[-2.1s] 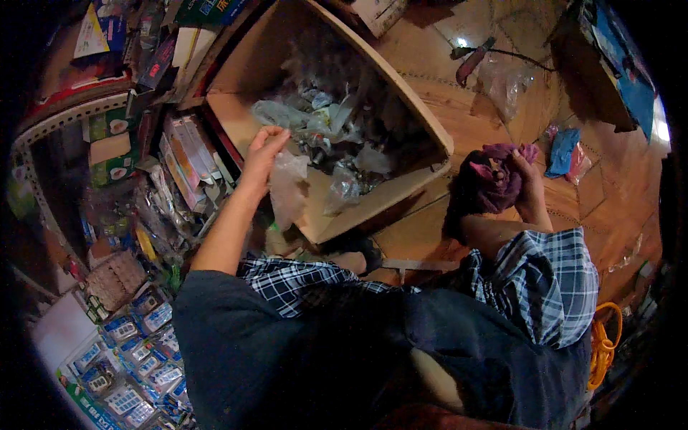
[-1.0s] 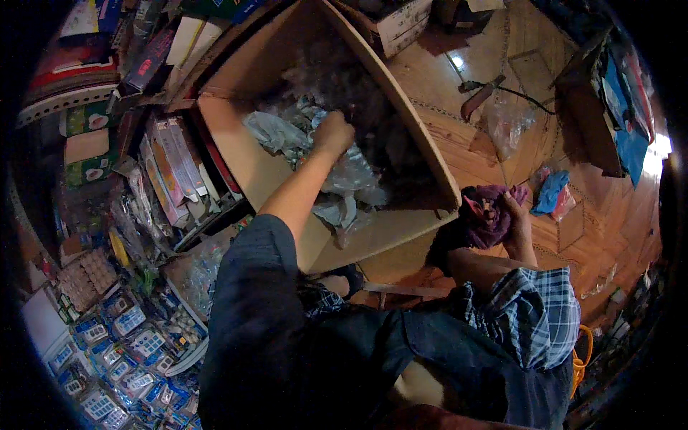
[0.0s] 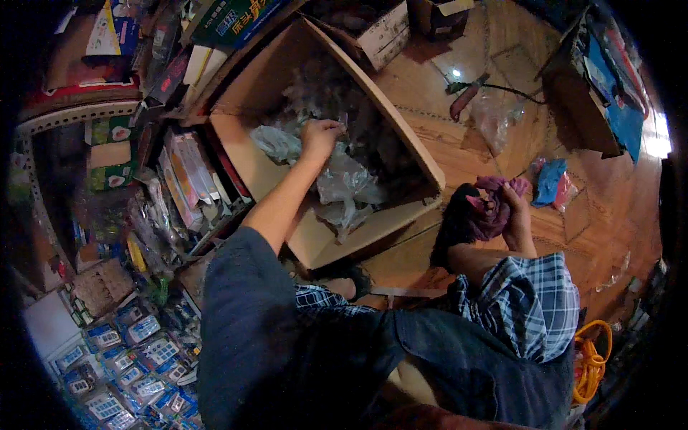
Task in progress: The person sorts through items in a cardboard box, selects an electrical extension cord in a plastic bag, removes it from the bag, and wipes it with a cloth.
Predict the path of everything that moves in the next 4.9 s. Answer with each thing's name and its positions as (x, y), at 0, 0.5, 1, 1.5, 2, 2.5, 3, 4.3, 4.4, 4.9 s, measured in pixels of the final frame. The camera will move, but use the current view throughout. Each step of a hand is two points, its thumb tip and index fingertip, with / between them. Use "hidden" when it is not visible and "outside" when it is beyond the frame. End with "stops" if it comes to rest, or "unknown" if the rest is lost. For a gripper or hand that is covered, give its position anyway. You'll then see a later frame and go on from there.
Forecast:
pink-purple cloth: (490, 206) (477, 203) (480, 201) (482, 204) (484, 199) (474, 204) (500, 197) (489, 208) (491, 212) (480, 207)
crumpled translucent empty plastic bag: (343, 177) (243, 223) (239, 239) (234, 251) (263, 246) (210, 277) (223, 319) (304, 160) (317, 153) (271, 171)
clear bag of shiny metal parts: (335, 131) (272, 158) (265, 175) (248, 194) (289, 188) (219, 215) (213, 280) hidden hidden hidden
left hand: (337, 129)/(335, 125) (243, 168)/(245, 164) (231, 181)/(234, 176) (219, 199)/(223, 196) (264, 189)/(267, 188) (187, 230)/(190, 222) (195, 302)/(201, 298) (311, 109)/(299, 112) (319, 107)/(307, 110) (278, 118)/(282, 114)
right hand: (506, 184)/(498, 183) (497, 177)/(485, 178) (499, 173)/(487, 172) (503, 174)/(487, 172) (503, 171)/(489, 169) (496, 174)/(480, 170) (496, 166)/(483, 165) (509, 184)/(496, 180) (510, 189)/(497, 186) (496, 183)/(484, 184)

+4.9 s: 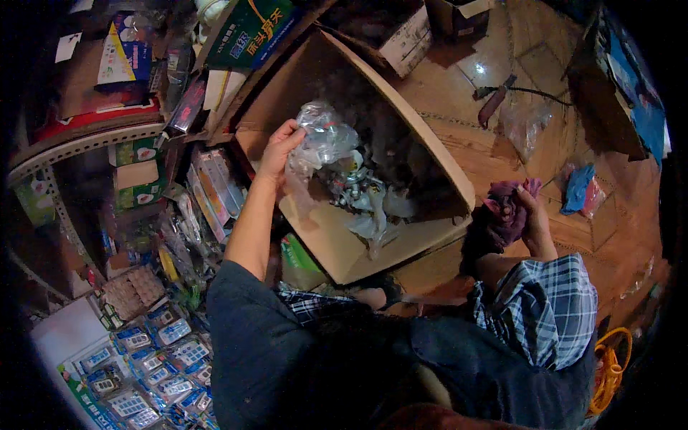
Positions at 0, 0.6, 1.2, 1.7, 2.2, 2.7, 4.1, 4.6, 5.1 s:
pink-purple cloth: (506, 212) (507, 207) (535, 176) (532, 175) (529, 174) (513, 210) (506, 208) stops
crumpled translucent empty plastic bag: (300, 183) (251, 246) (241, 334) (280, 308) (229, 312) (350, 144) (347, 162) (334, 172) (323, 166)
clear bag of small hardware: (326, 132) (273, 184) (212, 301) (238, 288) hidden hidden hidden hidden hidden
left hand: (303, 131)/(307, 127) (243, 195)/(246, 189) (203, 320)/(203, 314) (253, 293)/(256, 289) (206, 276)/(204, 265) (346, 94)/(331, 90) (340, 116)/(336, 113) (326, 124)/(323, 124) (332, 123)/(312, 116)
right hand: (521, 187)/(510, 187) (525, 179)/(509, 176) (521, 141)/(505, 143) (526, 126)/(510, 129) (541, 164)/(524, 164) (539, 185)/(527, 185) (526, 183)/(520, 183) stops

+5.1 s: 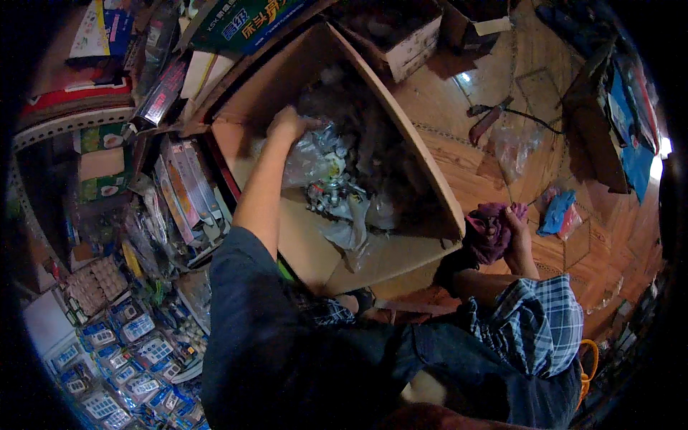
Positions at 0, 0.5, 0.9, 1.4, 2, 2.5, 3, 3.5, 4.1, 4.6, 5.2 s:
pink-purple cloth: (490, 231) (494, 222) (563, 170) (301, 367) (361, 372) (445, 336) (385, 349) (463, 378) (547, 169) (516, 203) (476, 372)
crumpled translucent empty plastic bag: (304, 166) (267, 196) (270, 264) (252, 290) (302, 330) (262, 333) (329, 343) (337, 292) (219, 343) (222, 332) (219, 324)
large clear bag of electrical parts: (320, 138) (287, 130) (290, 145) (221, 126) (247, 177) (259, 186) (216, 127) (313, 90) (173, 240) (202, 296) (227, 284)
left hand: (320, 121)/(299, 110) (274, 129)/(277, 119) (219, 168)/(238, 135) (149, 211)/(180, 165) (177, 279)/(203, 233) (153, 285)/(183, 221) (203, 310)/(279, 210) (330, 230)/(299, 167) (171, 318)/(152, 276) (197, 320)/(197, 307) (180, 302)/(174, 295)
right hand: (513, 207)/(505, 207) (522, 196)/(504, 193) (598, 149)/(565, 126) (302, 381)/(259, 372) (176, 397)/(112, 292) (349, 340)/(288, 252) (291, 352)/(273, 324) (326, 398)/(287, 381) (550, 77)/(499, 78) (576, 147)/(514, 140) unknown

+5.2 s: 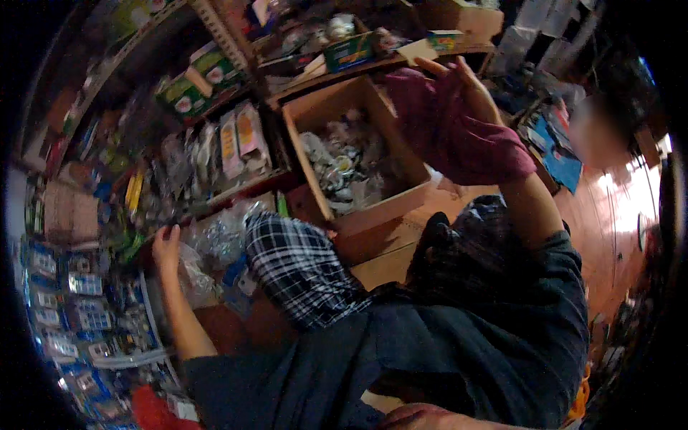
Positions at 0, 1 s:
pink-purple cloth: (454, 127) (508, 90)
crumpled translucent empty plastic bag: (196, 274) (398, 75)
left hand: (172, 230)/(166, 225) (455, 38)/(456, 33)
right hand: (482, 66)/(438, 66) (478, 75)/(463, 65)

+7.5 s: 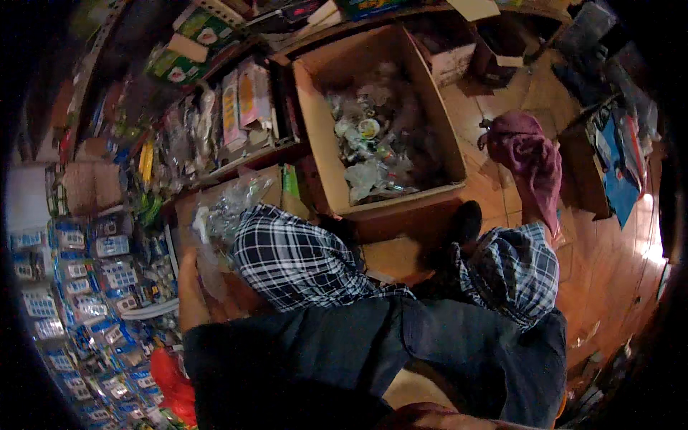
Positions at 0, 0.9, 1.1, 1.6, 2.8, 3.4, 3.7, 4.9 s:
pink-purple cloth: hidden (522, 178) (518, 181) (512, 167) (514, 168) (516, 177) (509, 170) (515, 174)
crumpled translucent empty plastic bag: (212, 258) (351, 136) (337, 134) (283, 127) (259, 161) (375, 173) (347, 195) (332, 133)
white rag: hidden hidden hidden (349, 79) (302, 119) stops
left hand: (184, 239)/(181, 239) (372, 104)/(371, 99) (374, 110)/(368, 107) (310, 69)/(318, 67) (290, 111)/(282, 112) (399, 135)/(396, 131) (395, 172)/(394, 171) (359, 93)/(358, 100)

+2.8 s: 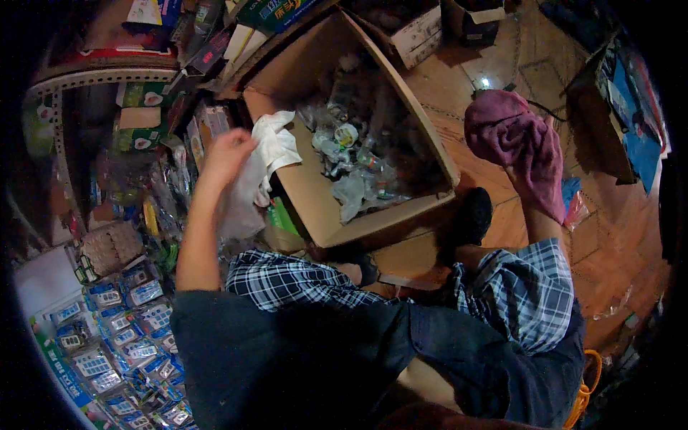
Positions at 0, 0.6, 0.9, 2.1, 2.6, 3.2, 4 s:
pink-purple cloth: (516, 145) (520, 155) (511, 148) (518, 152) (521, 166) (506, 175) (505, 167)
crumpled translucent empty plastic bag: (243, 202) (368, 175) (342, 209) (312, 147) (463, 125) (553, 186) hidden
small clear plastic scrap: hidden hidden hidden hidden (408, 56) (515, 231) (515, 231)
left hand: (258, 144)/(252, 146) (384, 128)/(381, 125) (386, 174)/(386, 171) (327, 98)/(331, 103) (418, 33)/(450, 42) (528, 125)/(527, 127) (339, 106)/(321, 106)
right hand: (514, 140)/(529, 120) (518, 152)/(535, 137) (507, 143)/(520, 127) (515, 153)/(528, 130) (516, 154)/(506, 131) (483, 167)/(482, 151) (499, 170)/(511, 148)

